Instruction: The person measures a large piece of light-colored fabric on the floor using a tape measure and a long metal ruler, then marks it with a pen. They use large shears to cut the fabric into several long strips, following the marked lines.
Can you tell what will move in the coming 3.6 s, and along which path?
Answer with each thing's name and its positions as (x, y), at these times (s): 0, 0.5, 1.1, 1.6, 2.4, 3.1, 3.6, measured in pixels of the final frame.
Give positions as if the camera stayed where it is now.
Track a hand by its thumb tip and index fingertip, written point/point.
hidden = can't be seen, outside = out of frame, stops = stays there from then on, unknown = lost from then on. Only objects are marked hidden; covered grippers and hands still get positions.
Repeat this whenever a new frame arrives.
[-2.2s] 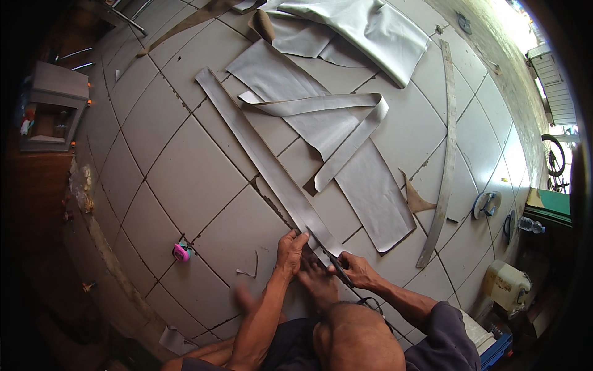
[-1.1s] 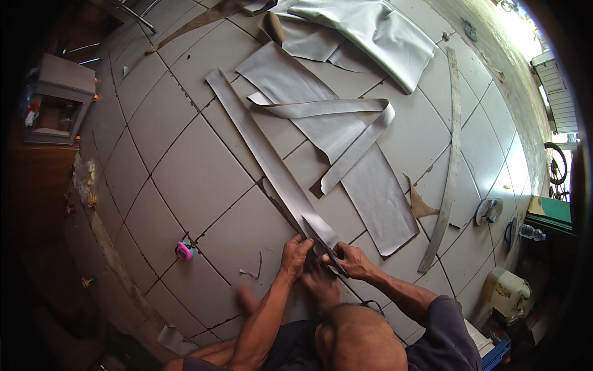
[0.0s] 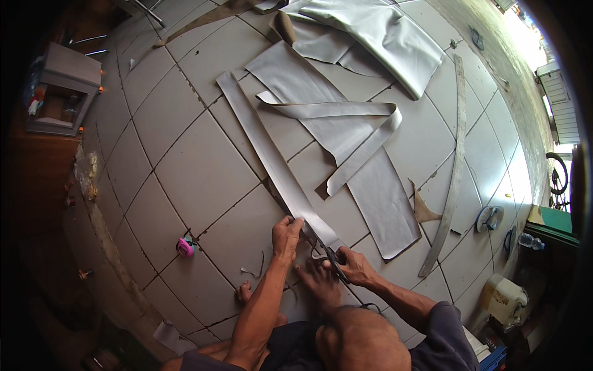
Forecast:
long light-gray fabric strip: (277, 169) (277, 171) (279, 177) (282, 181) (288, 191) (288, 190) (291, 195)
left hand: (301, 218)/(301, 218) (304, 225)/(307, 222) (305, 231)/(307, 230) (297, 220)/(297, 222) (302, 227)/(305, 224) (298, 220)/(299, 221) (300, 220)/(301, 219)

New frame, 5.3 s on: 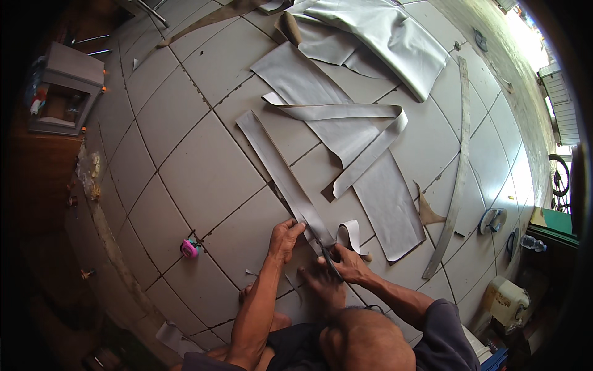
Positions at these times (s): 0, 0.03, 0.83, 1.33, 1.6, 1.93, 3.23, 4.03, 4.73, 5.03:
large black-handled shears: (325, 252) (325, 252) (320, 237) (308, 212) (305, 208) (303, 204) (293, 186) (286, 180) (279, 175) (275, 169)
long light-gray fabric strip: (304, 210) (304, 209) (303, 201) (296, 180) (296, 179) (294, 176) (292, 170) (287, 167) stops
left hand: (302, 224)/(305, 223) (302, 224)/(305, 223) (302, 217)/(304, 218) (297, 204)/(300, 204) (299, 203)/(300, 204) (299, 202)/(300, 205) (298, 206)/(299, 206) (328, 223)/(308, 207) stops
right hand: (319, 262)/(331, 256) (319, 261)/(331, 256) (313, 242)/(325, 240) (300, 212)/(317, 222) (299, 210)/(316, 218) (297, 206)/(315, 214) (284, 189)/(304, 199) (277, 183)/(299, 192) (270, 177)/(292, 187) (267, 171)/(289, 183)

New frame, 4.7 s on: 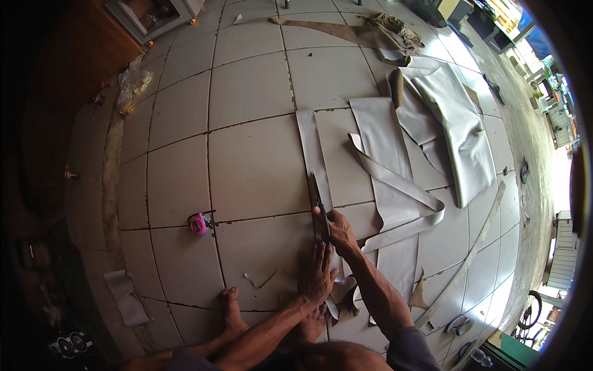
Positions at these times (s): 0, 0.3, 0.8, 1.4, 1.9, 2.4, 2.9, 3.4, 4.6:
large black-handled shears: (322, 210) (321, 202) (320, 190) (320, 182) (320, 173) (316, 166) (316, 158) (316, 154) (328, 135)
long light-gray fabric strip: (327, 204) (328, 203) (331, 228) hidden hidden (330, 215) (330, 212) (329, 210) (336, 199)
thin gray fabric offcut: hidden (319, 240) (316, 233) hidden hidden (305, 220) (303, 216) (301, 212) hidden
right hand: (316, 208)/(324, 225) (315, 202)/(323, 220) (313, 190)/(320, 210) (311, 180)/(319, 199) (309, 170)/(317, 189) (306, 161)/(316, 183) (307, 152)/(314, 174) (305, 146)/(314, 168) (318, 135)/(320, 139)

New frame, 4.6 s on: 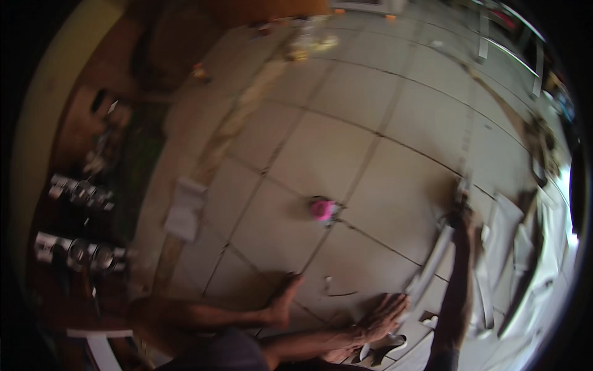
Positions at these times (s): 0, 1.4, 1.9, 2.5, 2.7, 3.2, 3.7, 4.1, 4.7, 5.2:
large black-handled shears: (458, 204) outside stops
long light-gray fabric strip: (433, 264) (387, 302) (353, 337) (396, 276) (373, 295) (411, 318) stops
long light-gray fabric strip: (486, 311) (486, 311) (486, 311) (487, 310) (476, 302) (469, 303) stops
left hand: (398, 325)/(407, 303) (345, 313)/(364, 309) (334, 260)/(316, 246) (350, 232)/(351, 216) (350, 269)/(361, 253) (331, 262)/(338, 253) (324, 239)/(329, 230) (348, 243)/(357, 232) (349, 246)/(359, 237) (342, 240)/(355, 226)
right hand: (457, 203)/(454, 206) (353, 322)/(361, 316) outside (417, 307)/(422, 309) (409, 310)/(409, 317) (491, 313)/(497, 309) unknown

